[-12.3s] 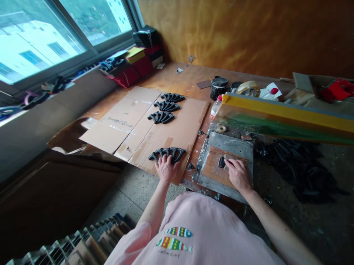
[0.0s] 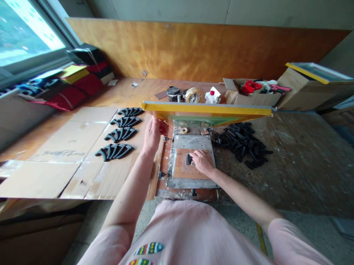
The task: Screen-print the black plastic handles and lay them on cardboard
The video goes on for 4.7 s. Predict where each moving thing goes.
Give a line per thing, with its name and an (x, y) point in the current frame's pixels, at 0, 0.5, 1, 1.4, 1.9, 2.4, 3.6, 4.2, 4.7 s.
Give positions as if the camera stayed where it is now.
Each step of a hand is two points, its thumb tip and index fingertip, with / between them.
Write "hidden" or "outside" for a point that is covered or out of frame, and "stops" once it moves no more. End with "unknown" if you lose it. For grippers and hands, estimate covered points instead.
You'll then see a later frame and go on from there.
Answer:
aluminium screen-printing frame: (204, 115) (193, 159) (192, 158) (193, 158) (197, 138) (205, 117) (205, 117) (193, 160) (192, 159)
black plastic handle: (191, 158) hidden hidden hidden (194, 160) (179, 169) (129, 184) stops
left hand: (153, 115)/(163, 123) (169, 161)/(168, 155) (171, 162)/(170, 158) (172, 162)/(170, 158) (150, 129)/(164, 131) (184, 167)/(190, 173) (153, 126)/(158, 125) (170, 163)/(167, 157) (170, 164)/(168, 159)
right hand: (192, 159)/(189, 156) (218, 141)/(216, 137) (199, 164)/(194, 166) (195, 168)/(190, 166) (218, 132)/(217, 137) (185, 168)/(186, 168) (193, 160)/(195, 158) (214, 142)/(213, 136) (198, 165)/(196, 167)

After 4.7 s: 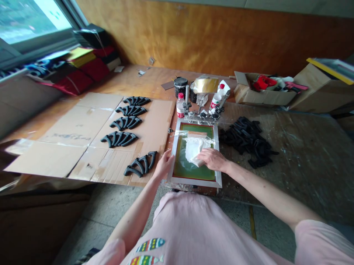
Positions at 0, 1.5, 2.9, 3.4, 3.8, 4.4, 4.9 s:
aluminium screen-printing frame: (196, 152) (214, 107) (214, 107) (214, 107) (214, 107) (214, 107) (204, 139)
black plastic handle: (152, 159) (152, 159) (153, 157) (138, 158) (124, 156) stops
black plastic handle: (145, 163) (145, 163) (147, 161) (130, 157) (117, 155) stops
black plastic handle: (139, 166) (139, 166) (139, 164) (123, 158) (110, 153) stops
black plastic handle: (132, 171) (132, 171) (132, 169) (114, 159) (102, 153) (101, 155) (101, 155)
black plastic handle: hidden (179, 162) (126, 177) (105, 163) (92, 154) stops
black plastic handle: hidden hidden hidden hidden (232, 155) (195, 152) hidden
left hand: (173, 156)/(171, 151) (181, 163)/(184, 167) (155, 164)/(145, 163) (132, 167)/(126, 161) (116, 163)/(112, 157) (153, 135)/(153, 131) (160, 124)/(171, 129)
right hand: (201, 159)/(199, 161) (193, 165)/(194, 166) (237, 152)/(233, 154) unknown

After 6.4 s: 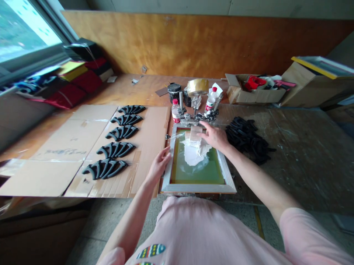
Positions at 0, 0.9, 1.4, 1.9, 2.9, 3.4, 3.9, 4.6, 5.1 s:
aluminium screen-printing frame: (197, 157) (201, 115) (201, 115) (201, 115) (208, 112) (197, 157) stops
wooden squeegee: (196, 134) (200, 106) (200, 106) (200, 106) (200, 106) (200, 106) (194, 140) stops
black plastic handle: hidden (162, 153) (157, 156) (153, 159) (153, 162) stops
black plastic handle: hidden hidden hidden (247, 148) (194, 157) hidden hidden hidden hidden
left hand: (170, 154)/(170, 149) (169, 156)/(168, 161) unknown
right hand: (203, 133)/(203, 123) (216, 148)/(216, 139) (227, 143)/(228, 136) (241, 151)/(243, 146) (190, 164)/(186, 153) (217, 140)/(215, 135) (200, 148)/(201, 146) (196, 155)/(193, 154) (199, 161)/(195, 162)

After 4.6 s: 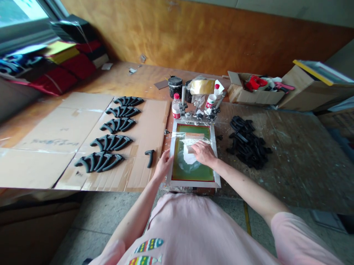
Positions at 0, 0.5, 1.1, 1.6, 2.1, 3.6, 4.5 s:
aluminium screen-printing frame: (194, 153) (194, 153) (204, 134) (200, 112) (200, 112) (194, 153) (209, 128)
black plastic handle: hidden hidden (200, 155) (184, 163) (144, 157) (145, 160) hidden
black plastic handle: hidden hidden hidden hidden (229, 146) hidden (199, 155)
left hand: (173, 156)/(172, 151) (174, 156)/(171, 151) (161, 125)/(170, 127) (191, 159)/(194, 165) (149, 158)/(145, 164) (173, 157)/(171, 152) (157, 116)/(170, 121)
right hand: (196, 152)/(192, 152) (198, 159)/(194, 159) (220, 127)/(220, 128) (194, 160)/(194, 161) (228, 150)/(227, 148) (198, 159)/(196, 161) (224, 127)/(223, 129)

